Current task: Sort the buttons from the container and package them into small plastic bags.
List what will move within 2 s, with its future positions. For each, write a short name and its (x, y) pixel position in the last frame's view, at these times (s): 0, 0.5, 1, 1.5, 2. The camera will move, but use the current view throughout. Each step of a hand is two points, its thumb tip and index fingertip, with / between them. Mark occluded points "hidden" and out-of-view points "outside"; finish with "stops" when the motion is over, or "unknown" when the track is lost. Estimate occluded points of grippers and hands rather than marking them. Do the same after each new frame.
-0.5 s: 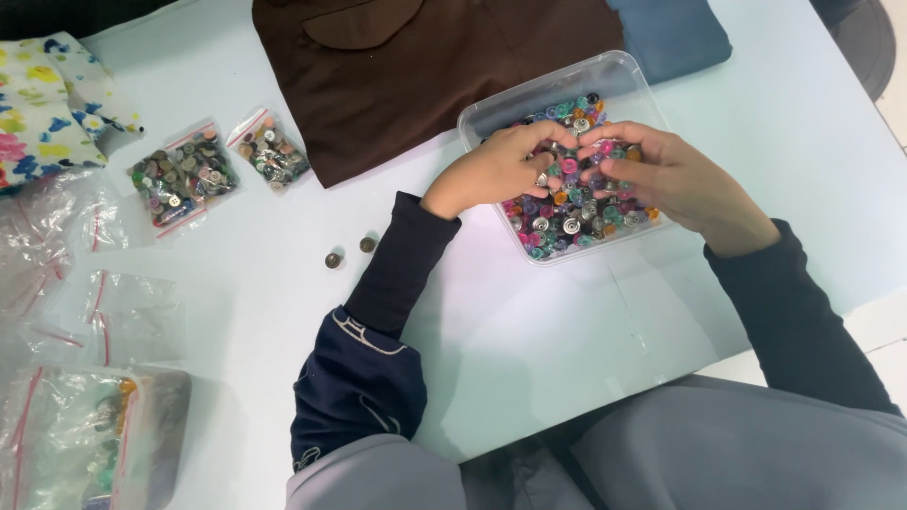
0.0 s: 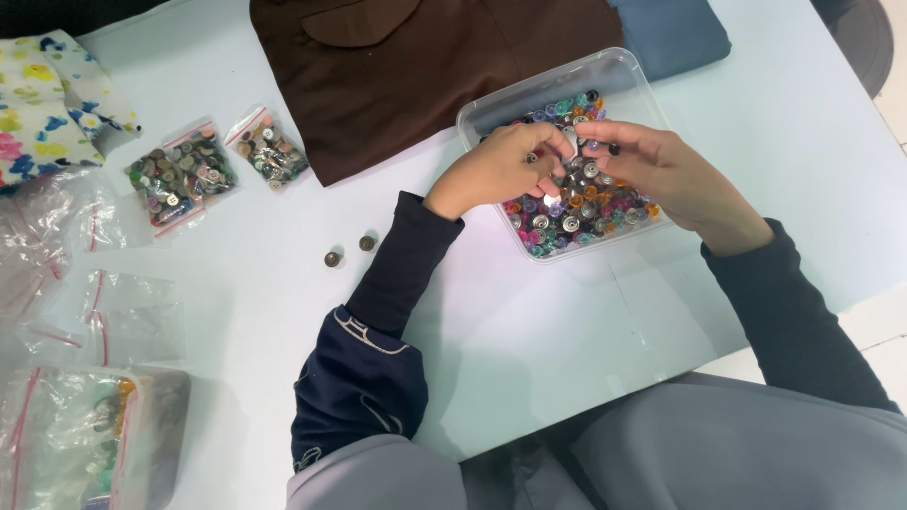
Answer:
left hand: (549, 162)/(570, 157) (530, 195)/(541, 169) (539, 186)/(544, 184) (563, 173)/(560, 175) (428, 226)/(428, 213)
right hand: (603, 164)/(577, 131) (591, 187)/(576, 166) (591, 197)/(584, 182) (580, 196)/(578, 183) (466, 264)/(457, 256)

